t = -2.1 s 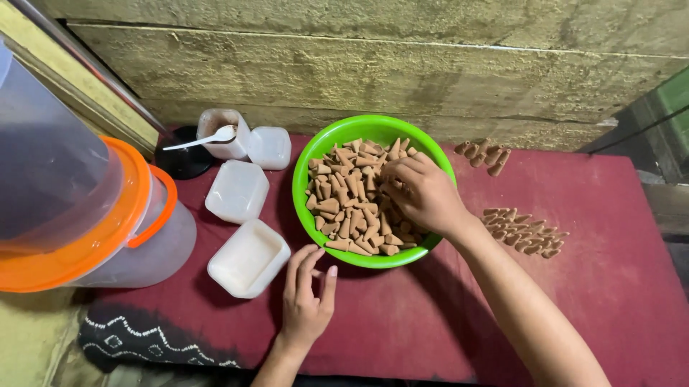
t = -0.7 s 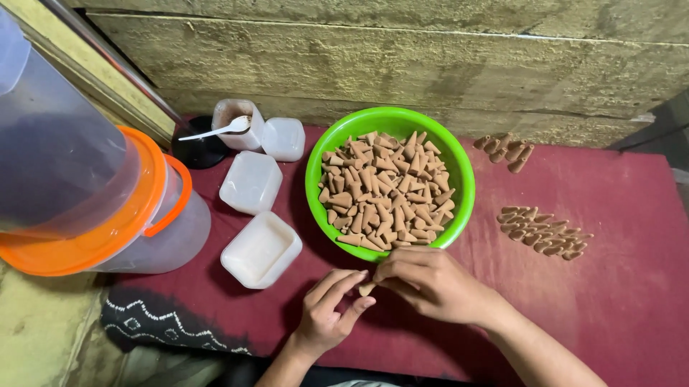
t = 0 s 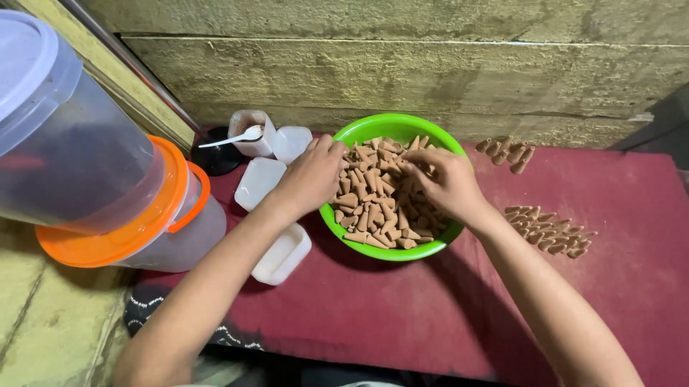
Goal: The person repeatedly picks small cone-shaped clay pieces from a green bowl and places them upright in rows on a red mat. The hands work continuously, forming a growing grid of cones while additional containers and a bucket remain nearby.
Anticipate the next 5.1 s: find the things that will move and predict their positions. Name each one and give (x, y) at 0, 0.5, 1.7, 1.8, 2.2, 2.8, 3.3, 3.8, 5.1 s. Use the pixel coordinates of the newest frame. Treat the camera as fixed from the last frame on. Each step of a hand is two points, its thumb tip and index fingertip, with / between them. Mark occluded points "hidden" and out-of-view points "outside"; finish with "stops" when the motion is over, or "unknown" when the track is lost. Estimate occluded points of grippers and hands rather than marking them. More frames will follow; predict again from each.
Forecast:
small tan clay cone: hidden hidden (445, 301) (446, 296) (450, 283) (444, 278) (444, 281) (449, 282) (512, 252)
small tan clay cone: hidden hidden (548, 305) (559, 303) (598, 267) (583, 259) stops
left hand: (342, 166)/(342, 155) (343, 168)/(338, 164) (462, 308)/(459, 311) (462, 304)/(460, 307) (483, 287)/(477, 293) (485, 279)/(481, 278) (484, 281)/(482, 279) (489, 283)/(486, 281) (538, 259)/(541, 258)
right hand: (405, 168)/(403, 158) (369, 146)/(363, 142) (555, 308)/(560, 309) (568, 308)/(572, 308) (608, 272)/(613, 268) (593, 262)/(611, 257) (607, 269)/(613, 256) (625, 305)/(620, 303) (620, 270)/(618, 271)

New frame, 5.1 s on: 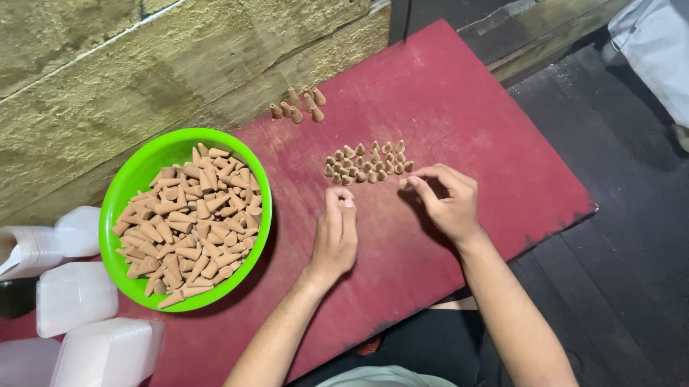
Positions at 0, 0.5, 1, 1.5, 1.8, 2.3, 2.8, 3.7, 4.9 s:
small tan clay cone: (343, 201) (362, 191) (377, 182) (383, 181) (375, 185) stops
small tan clay cone: (405, 184) (390, 180) stops
left hand: (347, 204)/(353, 200) (367, 195)/(366, 189) (376, 188)/(375, 182) (378, 189)/(376, 183) (368, 197)/(365, 187) (306, 266)/(305, 267) (230, 301)/(244, 314) (176, 317)/(188, 312) (182, 312)/(192, 308)
right hand: (406, 177)/(404, 179) (395, 184)/(390, 177) (395, 184)/(391, 176) (395, 180)/(386, 177) (394, 182)/(388, 172) (394, 182)/(395, 176) (399, 182)/(401, 180) (349, 236)/(336, 236) (341, 238)/(329, 245)

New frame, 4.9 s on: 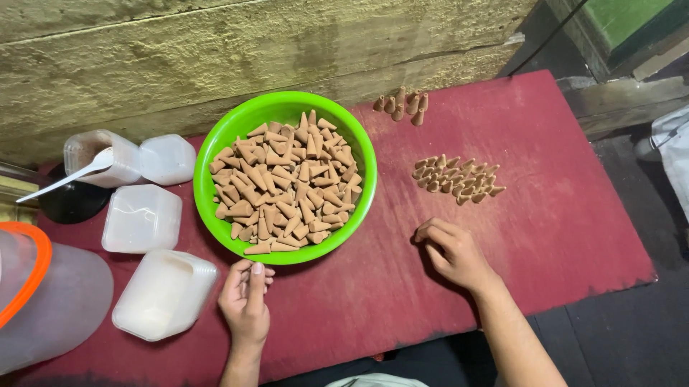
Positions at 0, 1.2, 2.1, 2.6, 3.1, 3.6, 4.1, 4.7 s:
small tan clay cone: hidden hidden hidden hidden hidden (333, 183) (387, 272) (459, 205)
small tan clay cone: hidden hidden hidden hidden hidden (333, 165) (393, 255) (497, 226)
left hand: (256, 267)/(263, 266) (260, 268)/(258, 265) (262, 275)/(261, 270) (263, 275)/(263, 270) (266, 276)/(264, 269) (260, 282)/(261, 279) (387, 278)/(384, 270) (465, 206)/(470, 199)
right hand: (430, 239)/(417, 242) (429, 241)/(416, 244) (302, 216)/(292, 201) (302, 208)/(295, 207) (303, 214)/(309, 218) (337, 181)/(341, 167) (400, 267)/(406, 260) (503, 232)/(506, 226)

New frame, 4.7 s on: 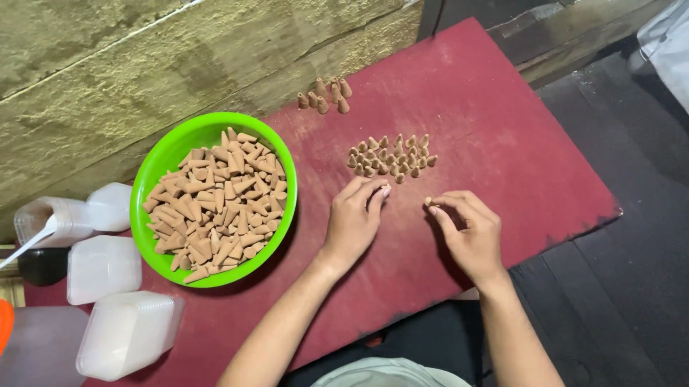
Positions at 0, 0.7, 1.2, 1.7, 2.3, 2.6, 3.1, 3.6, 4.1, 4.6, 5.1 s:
small tan clay cone: (427, 201) (420, 194) (412, 177) stops
left hand: (386, 189)/(389, 182) (395, 182)/(393, 173) (399, 186)/(391, 177) (367, 226)/(361, 215) (210, 264)/(193, 256) (241, 261)/(210, 236) (234, 251)/(233, 231) (197, 193)/(198, 189) (215, 255)/(210, 247) (220, 237)/(220, 226) (206, 246)/(206, 223)
right hand: (431, 207)/(430, 200) (422, 201)/(425, 193) (411, 185)/(415, 176) (413, 189)/(416, 180) (414, 191)/(421, 193) (414, 191)/(420, 192) (413, 192)/(420, 195) stops

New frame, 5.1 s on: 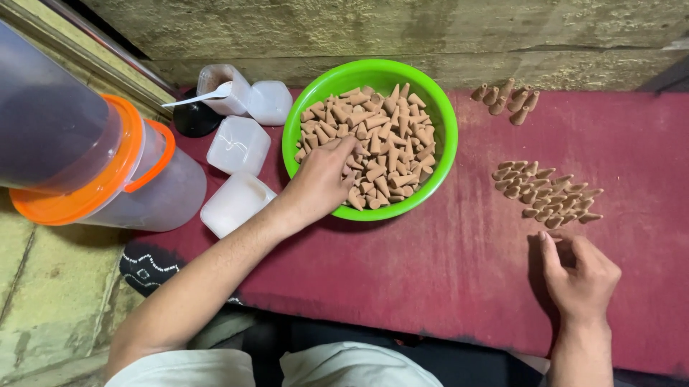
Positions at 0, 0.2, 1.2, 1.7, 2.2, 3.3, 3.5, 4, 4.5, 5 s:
small tan clay cone: hidden hidden hidden (386, 227) (443, 289) (608, 311) (625, 294) (600, 231) (587, 224) (579, 225)
small tan clay cone: hidden hidden hidden hidden (430, 287) (534, 202) (540, 204) (545, 201) (532, 197) hidden
left hand: (344, 177)/(356, 157) (349, 169)/(359, 170) (335, 181)/(347, 149) (370, 231)/(377, 226) (431, 288)/(432, 288) (531, 209)/(543, 203) (540, 208)/(545, 205) (539, 206)/(546, 195) (530, 218)/(534, 196) (373, 220)/(373, 212)
right hand: (545, 234)/(554, 239) (545, 234)/(552, 239) (545, 234)/(553, 239) (538, 233)/(544, 236) (450, 302)/(453, 289) (592, 303)/(607, 293) (612, 290)/(628, 277) (597, 235)/(606, 228) (584, 228)/(596, 223) (586, 231)/(612, 227)

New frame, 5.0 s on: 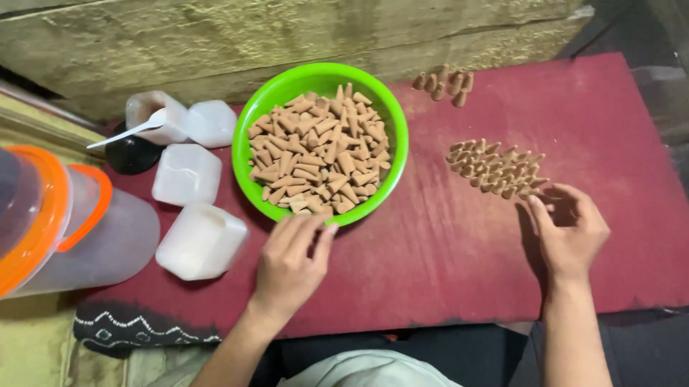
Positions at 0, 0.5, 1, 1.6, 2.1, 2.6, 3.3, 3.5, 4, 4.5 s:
pair of tan clay cones: hidden hidden hidden hidden (284, 190) (275, 255) (269, 266) (270, 265) (271, 267) (287, 274)
small tan clay cone: hidden hidden hidden hidden hidden hidden hidden (296, 208) (323, 214) (458, 263)
left hand: (332, 224)/(330, 215) (275, 203)/(293, 197) (275, 209)/(288, 187) (287, 200)/(293, 200) (282, 198)/(288, 185) (278, 262)/(272, 256) (272, 272)/(266, 272) (273, 272)/(265, 268) (275, 274)/(269, 266) (286, 277)/(285, 267)
right hand: (532, 194)/(552, 186) (548, 204)/(560, 198) (476, 249)/(483, 241) (465, 250)/(471, 240) (446, 253)/(449, 248) (306, 244)/(291, 223) (297, 223)/(291, 207) (307, 210)/(297, 213) (338, 222)/(328, 218) (466, 266)/(458, 269)

